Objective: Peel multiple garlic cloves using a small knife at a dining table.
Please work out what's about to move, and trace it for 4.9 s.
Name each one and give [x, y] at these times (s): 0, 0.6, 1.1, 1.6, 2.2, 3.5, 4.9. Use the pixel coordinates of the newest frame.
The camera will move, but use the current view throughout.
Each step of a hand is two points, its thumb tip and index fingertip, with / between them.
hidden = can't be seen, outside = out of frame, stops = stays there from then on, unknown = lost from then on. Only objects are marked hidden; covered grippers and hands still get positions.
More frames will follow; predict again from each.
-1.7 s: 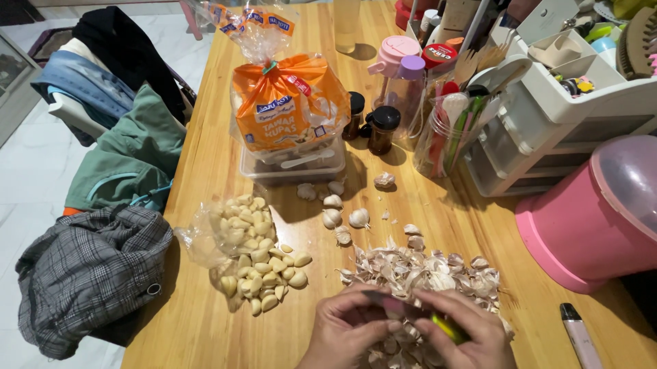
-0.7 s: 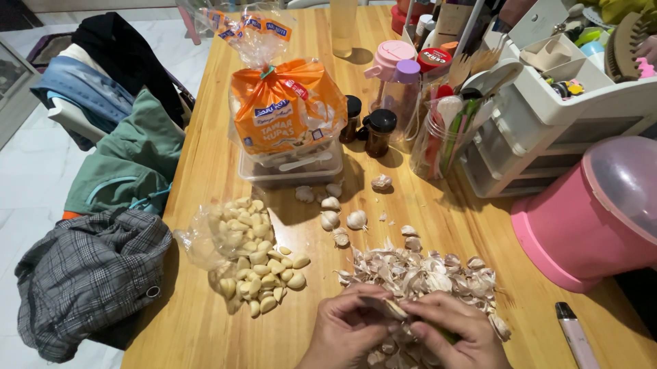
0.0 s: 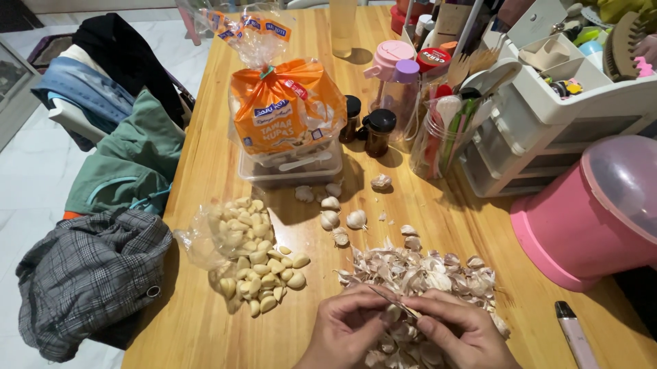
small knife with yellow-green handle: [404, 307] [421, 295] [426, 280] [432, 280] [424, 276] [472, 217] [396, 315]
small garlic clove: [393, 312] [378, 292] [375, 287] [371, 279] [251, 272] hidden hidden
garlic clove: [408, 231] [408, 231] [408, 231] [408, 231] [408, 231] hidden [384, 301]
left hand: [388, 318]/[393, 305] [378, 304]/[382, 285] [369, 293]/[377, 277] [365, 289]/[368, 279] [256, 272]/[253, 265] [408, 231]/[420, 227] [371, 314]/[371, 295]
right hand: [422, 325]/[406, 305] [436, 309]/[421, 290] [439, 297]/[434, 276] [442, 296]/[443, 280] [433, 294]/[433, 278] [477, 228]/[481, 217] [406, 329]/[401, 293]

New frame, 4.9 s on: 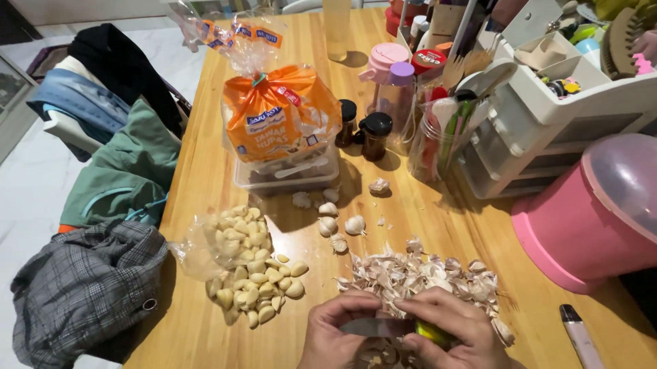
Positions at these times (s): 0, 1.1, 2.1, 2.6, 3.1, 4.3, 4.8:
small knife with yellow-green handle: [400, 327] [399, 332] [396, 335] [396, 326] [395, 318] [407, 288] [412, 292]
garlic clove: [388, 312] [389, 318] [391, 323] [396, 317] [392, 316] [375, 314] [382, 311]
left hand: [375, 325]/[375, 306] [380, 328]/[384, 318] [384, 334]/[384, 321] [387, 324]/[386, 318] [383, 326]/[375, 312] [369, 323]/[372, 309] [374, 318]/[371, 304]
right hand: [410, 342]/[405, 305] [413, 345]/[402, 315] [411, 347]/[403, 319] [416, 338]/[403, 320] [418, 332]/[405, 317] [425, 305]/[419, 285] [424, 306]/[421, 288]

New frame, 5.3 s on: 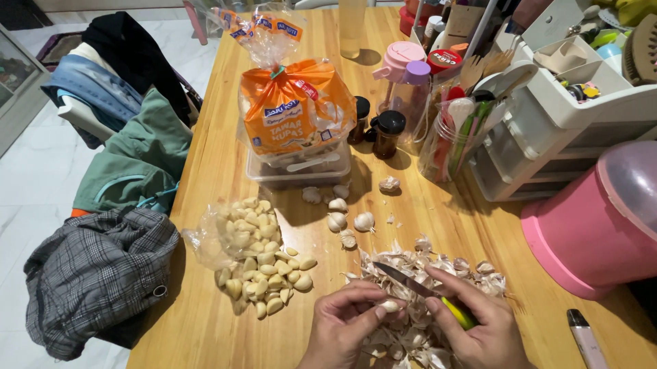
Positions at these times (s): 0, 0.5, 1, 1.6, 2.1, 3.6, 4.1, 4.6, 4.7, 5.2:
small knife with yellow-green handle: [421, 289] [400, 323] [400, 320] [407, 322] [402, 310] [423, 285] [425, 288] [426, 285] [428, 285] [447, 267]
garlic clove: [389, 306] [391, 306] [389, 305] [394, 307] [393, 305] [383, 294] [347, 266] hidden hidden hidden
left hand: [383, 311]/[386, 299] [387, 328]/[380, 291] [382, 324]/[378, 293] [384, 325]/[379, 283] [384, 316]/[381, 290] [379, 303]/[378, 282] [343, 275]/[344, 267] [265, 267]/[267, 260] [265, 261]/[264, 256] [358, 248]/[360, 229]
right hand: [432, 305]/[431, 270] [414, 336]/[413, 301] [413, 335]/[414, 304] [419, 336]/[413, 304] [421, 329]/[407, 304] [441, 304]/[431, 279] [435, 301]/[432, 274] [436, 301]/[434, 278] [437, 300]/[435, 275] [453, 281]/[453, 259]

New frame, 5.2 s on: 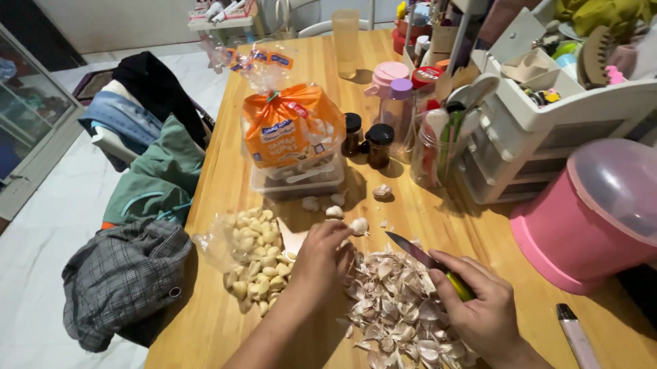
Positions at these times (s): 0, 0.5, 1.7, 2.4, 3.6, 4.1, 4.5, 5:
small knife with yellow-green handle: [428, 261] [438, 249] [412, 301] [411, 313] [431, 303] [424, 321] [426, 321] [438, 304]
piece of garlic bulb: [382, 192] [382, 192] [391, 305] [394, 317] [409, 305] [393, 320] [396, 322] [398, 310]
left hand: [350, 250]/[351, 231] [362, 217]/[364, 208] [392, 318]/[387, 297] [387, 322]/[384, 306] [330, 302]/[327, 285] [383, 336]/[386, 301] [387, 335]/[390, 311] [386, 317]/[392, 306]
right hand: [433, 274]/[434, 254] [441, 261]/[444, 240] [410, 317]/[403, 296] [409, 326]/[399, 300] [410, 320]/[408, 296] [406, 336]/[401, 312] [404, 339]/[402, 317] [412, 322]/[410, 308]

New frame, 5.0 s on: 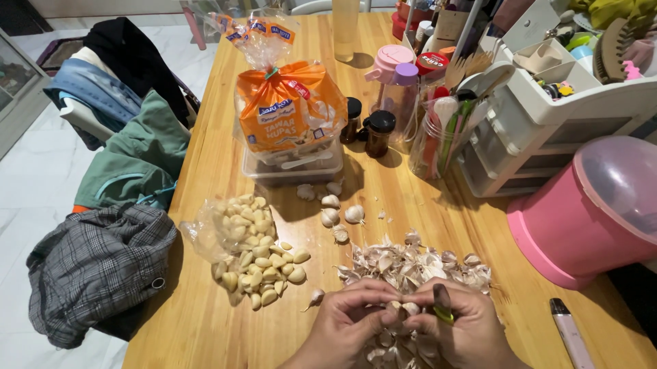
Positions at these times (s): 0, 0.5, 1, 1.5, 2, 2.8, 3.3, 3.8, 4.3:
small knife with yellow-green handle: [441, 302] [460, 254] [387, 210] [391, 252] [398, 316] [401, 314] [400, 316] [402, 311] [407, 315]
piece of garlic bulb: [401, 309] [336, 261] [334, 254] [352, 274] [385, 301] [386, 302] [387, 303] [396, 302] [391, 302]
unpeeled pinkish garlic clove: [412, 309] [435, 252] [375, 231] [375, 238] stops
left hand: [389, 317]/[396, 305] [325, 260]/[336, 242] [333, 263]/[334, 241] [352, 281]/[358, 262] [377, 310]/[385, 288] [380, 314]/[385, 294] [385, 320]/[389, 298] [391, 318]/[395, 301] [382, 320]/[389, 292]
right hand: [414, 320]/[412, 305] [441, 260]/[433, 242] [376, 219]/[373, 214] [424, 244]/[412, 235] [409, 327]/[398, 290] [413, 326]/[398, 296] stops

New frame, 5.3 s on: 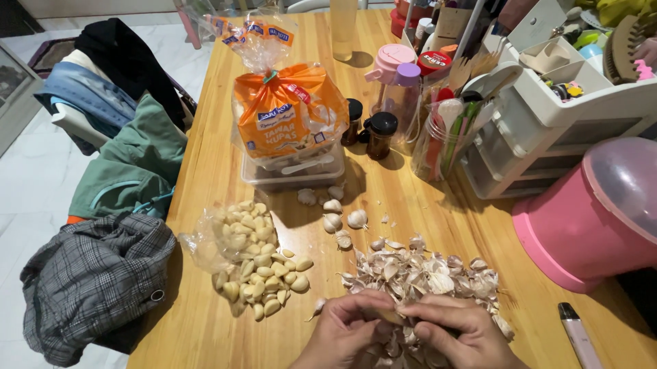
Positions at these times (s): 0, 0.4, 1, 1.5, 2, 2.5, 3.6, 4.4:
small knife with yellow-green handle: [406, 321] [409, 313] [420, 280] [416, 285] [406, 319] [410, 318] [401, 316] [400, 305]
piece of garlic bulb: [394, 317] [391, 322] [380, 303] [377, 295] [386, 301] [390, 303] [394, 309] [389, 312]
left hand: [377, 324]/[387, 310] [387, 336]/[389, 298] [380, 322]/[374, 285] [377, 311]/[371, 282] [378, 318]/[373, 284] [383, 322]/[381, 292] [387, 328]/[384, 302] [381, 321]/[385, 303]
right hand: [418, 331]/[404, 313] [423, 326]/[411, 305] [436, 296]/[431, 274] [424, 299]/[422, 263] [415, 331]/[410, 292] [413, 329]/[407, 293] [409, 329]/[405, 294] [419, 322]/[403, 301]

